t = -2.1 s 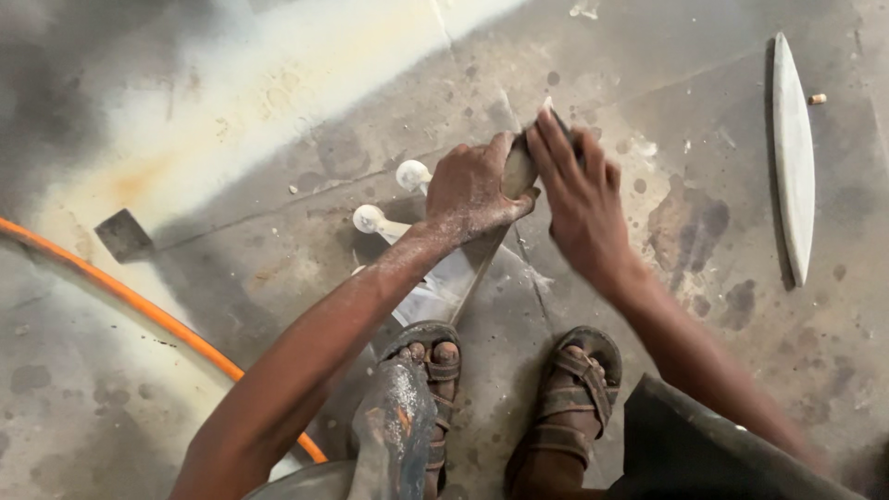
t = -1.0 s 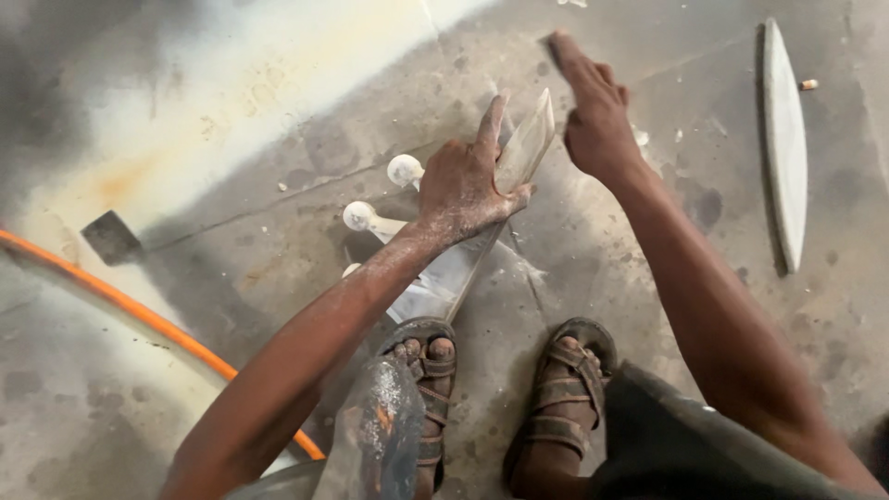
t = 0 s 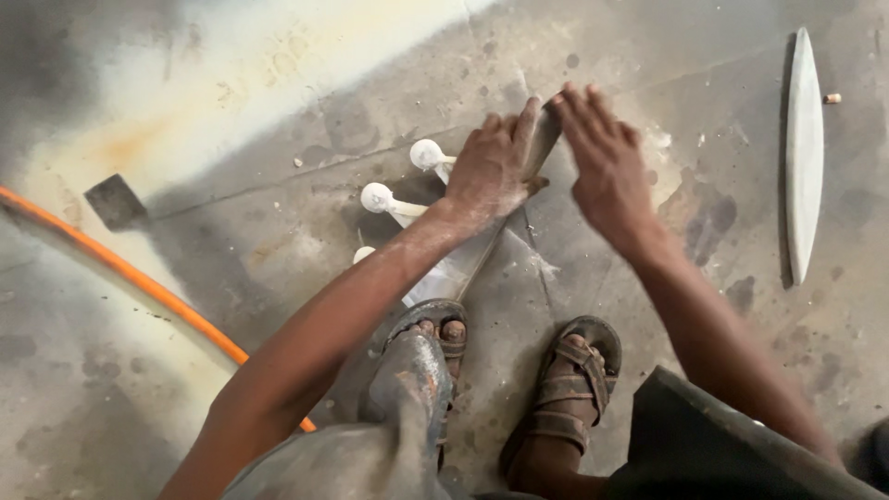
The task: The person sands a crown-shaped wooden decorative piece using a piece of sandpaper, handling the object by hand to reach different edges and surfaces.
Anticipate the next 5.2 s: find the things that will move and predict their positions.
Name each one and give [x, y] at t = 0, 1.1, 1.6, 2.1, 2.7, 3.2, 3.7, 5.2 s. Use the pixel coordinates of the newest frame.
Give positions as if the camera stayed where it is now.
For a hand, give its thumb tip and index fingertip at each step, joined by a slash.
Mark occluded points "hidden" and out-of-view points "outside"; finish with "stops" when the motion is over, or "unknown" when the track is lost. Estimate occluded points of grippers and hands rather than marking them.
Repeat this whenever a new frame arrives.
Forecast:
white crown-shaped wooden piece: [458, 243] [469, 243] [479, 249] [475, 252] [471, 247] stops
dark folded sandpaper: [561, 118] [540, 191] [565, 169] [592, 133] [655, 119] [558, 163] [525, 188] [586, 149]
left hand: [542, 186]/[527, 93] [486, 147]/[473, 166] [495, 155]/[479, 176] [494, 158]/[477, 176] [492, 151]/[476, 174] stops
right hand: [600, 148]/[558, 97] [555, 214]/[543, 156] [587, 201]/[556, 141] [594, 191]/[593, 133] [662, 190]/[640, 100] [587, 186]/[554, 138] [542, 213]/[525, 153] [589, 149]/[584, 116]

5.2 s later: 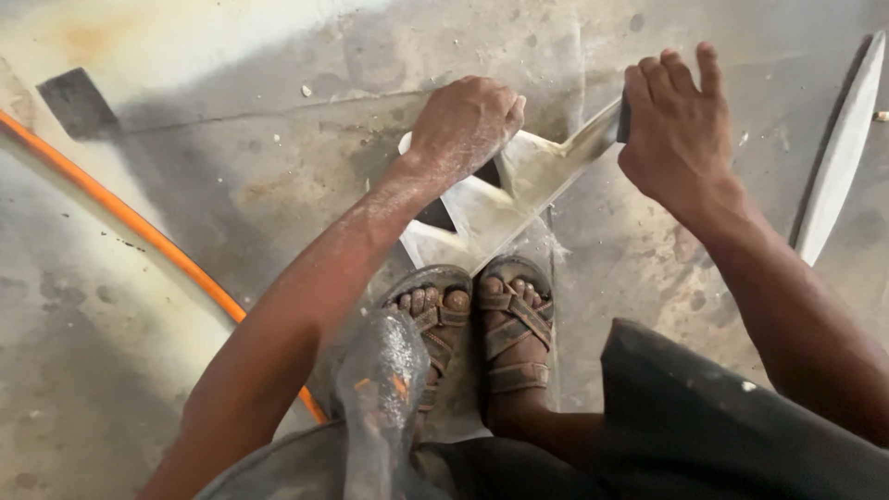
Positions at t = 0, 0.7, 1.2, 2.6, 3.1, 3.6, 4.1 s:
white crown-shaped wooden piece: [479, 206] [483, 205] [485, 199] [477, 204] [461, 142] [451, 142] [434, 138]
dark folded sandpaper: [628, 118] [628, 130] [580, 157] [588, 121] [548, 134] [557, 71] [584, 79]
left hand: [519, 101]/[496, 124] [522, 101]/[498, 126] [514, 95]/[500, 116] [525, 148]/[538, 106] [576, 76]/[582, 62] [547, 149]/[544, 97] [495, 85]/[526, 42]
right hand: [632, 120]/[634, 80] [627, 144]/[636, 93] [602, 152]/[597, 126] [587, 179]/[572, 121] [514, 139]/[552, 74] [508, 134]/[542, 65] [583, 105]/[576, 50]

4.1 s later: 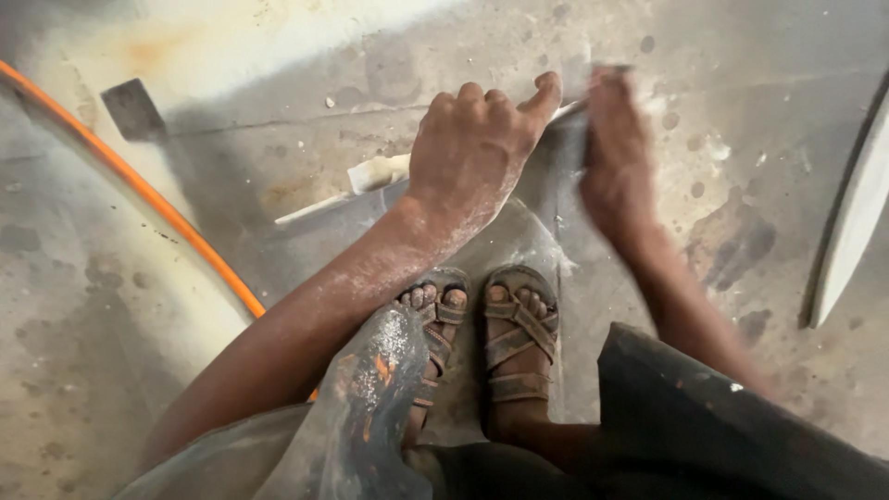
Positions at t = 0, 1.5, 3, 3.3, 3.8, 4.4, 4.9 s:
white crown-shaped wooden piece: [451, 160] [436, 157] [434, 161] [437, 194] [441, 204] [445, 228] [452, 229]
dark folded sandpaper: [600, 104] [592, 153] [551, 136] [538, 170] [541, 190] [588, 193] [544, 217]
left hand: [512, 110]/[544, 71] [494, 95]/[536, 48] [510, 105]/[526, 57] [505, 140]/[481, 112] [503, 165]/[490, 109] [503, 190]/[514, 149] [488, 189]/[512, 155]
right hand: [598, 129]/[593, 76] [619, 173]/[576, 120] [535, 185]/[543, 91] [525, 214]/[521, 126] [537, 232]/[522, 149] [586, 239]/[580, 161] [541, 263]/[535, 181]

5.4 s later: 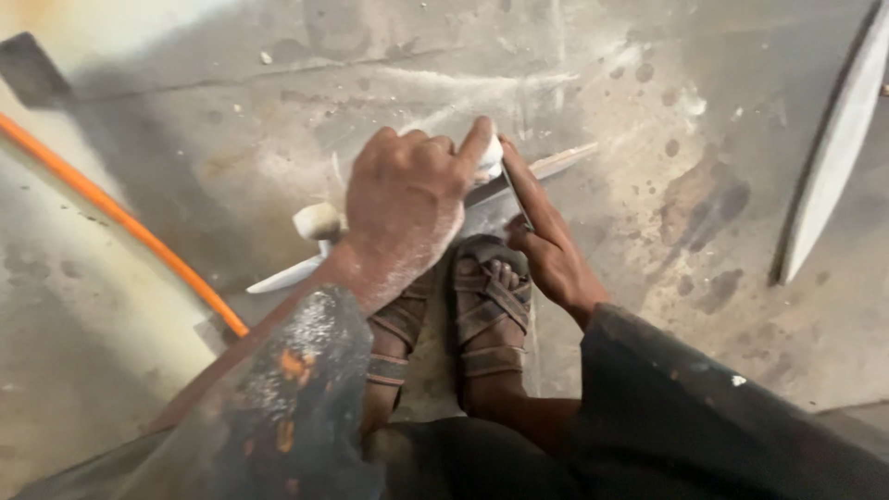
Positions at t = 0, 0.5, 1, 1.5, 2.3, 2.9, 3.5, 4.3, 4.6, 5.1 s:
white crown-shaped wooden piece: [414, 206] [420, 205] [419, 203] [428, 200] [432, 196] [418, 201] [424, 210] [423, 207] [419, 208] [424, 202]
dark folded sandpaper: [517, 194] [513, 207] [506, 189] [516, 183] [521, 190] [534, 247] [487, 166] [471, 180] [460, 178] [478, 175]
left hand: [473, 164]/[482, 122] [472, 164]/[484, 117] [476, 168]/[484, 121] [474, 158]/[489, 114] [480, 162]/[484, 116] [483, 162]/[483, 110] [467, 149]/[459, 113] [454, 133]/[453, 88] [457, 131]/[452, 92] [460, 133]/[455, 83]
right hand: [515, 249]/[505, 149] [512, 243]/[501, 151] [524, 208]/[493, 123] [523, 211]/[509, 119] [520, 226]/[507, 130] [553, 280]/[536, 198] [470, 219]/[504, 163] [465, 225]/[478, 152] [460, 214]/[472, 146] [475, 213]/[487, 141]

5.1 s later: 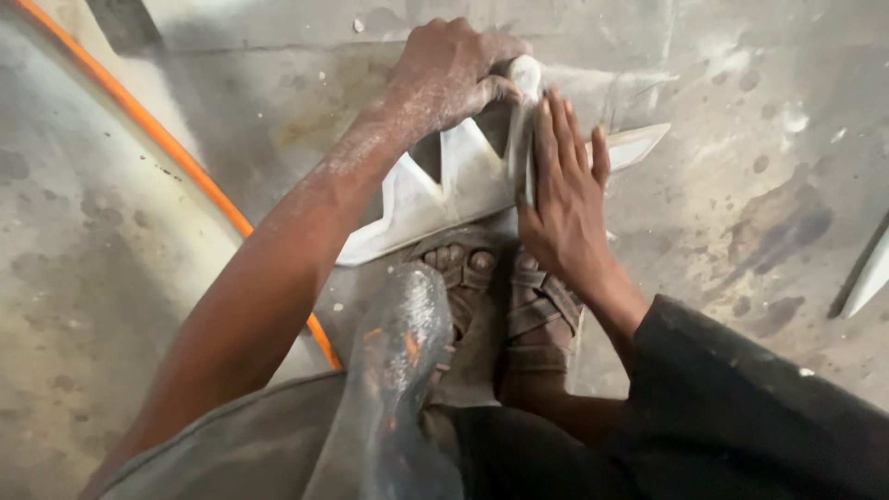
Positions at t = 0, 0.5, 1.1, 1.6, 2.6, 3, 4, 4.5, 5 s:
dark folded sandpaper: [533, 146] [536, 191] [531, 141] [566, 187] [627, 196] [645, 199] [637, 204] [629, 204] [617, 201]
left hand: [517, 105]/[518, 54] [517, 103]/[516, 50] [513, 94]/[517, 52] [510, 99]/[510, 52] [503, 95]/[506, 52] [756, 431]/[811, 393] [771, 474]/[812, 460] [634, 401]/[658, 397] [582, 348]/[598, 351]
right hand: [525, 185]/[548, 111] [525, 203]/[542, 131] [547, 166]/[557, 89] [560, 204]/[562, 119] [624, 231]/[637, 143] [606, 247]/[665, 160] [605, 253]/[652, 169] [596, 256]/[646, 169] [589, 252]/[635, 167]

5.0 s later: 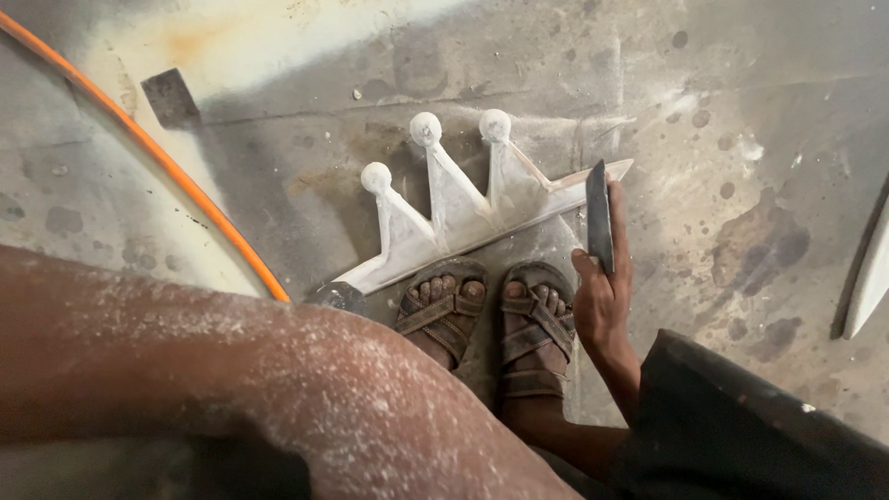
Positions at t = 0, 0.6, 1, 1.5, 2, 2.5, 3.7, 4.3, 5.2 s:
white crown-shaped wooden piece: [458, 204] [461, 213] [459, 210] [469, 209] [460, 203] [461, 211] [449, 201] [458, 209] [471, 224]
dark folded sandpaper: [599, 215] [589, 156] [581, 161] [567, 143] [562, 139] [591, 176] [630, 173] [587, 168] [590, 179]
left hand: [554, 332]/[571, 336] [501, 154]/[490, 110] [502, 150]/[502, 118] [505, 153]/[503, 119] [503, 154]/[496, 116] [507, 143]/[491, 116] [484, 125]/[486, 97] [505, 161]/[506, 123] [544, 182]/[533, 150]
right hand: [577, 264]/[613, 185] [598, 178]/[595, 120] [597, 175]/[588, 124] [551, 181]/[570, 107] [545, 190]/[569, 103] [587, 220]/[585, 147] [634, 234]/[660, 121] [590, 193]/[599, 121] [599, 195]/[602, 130]

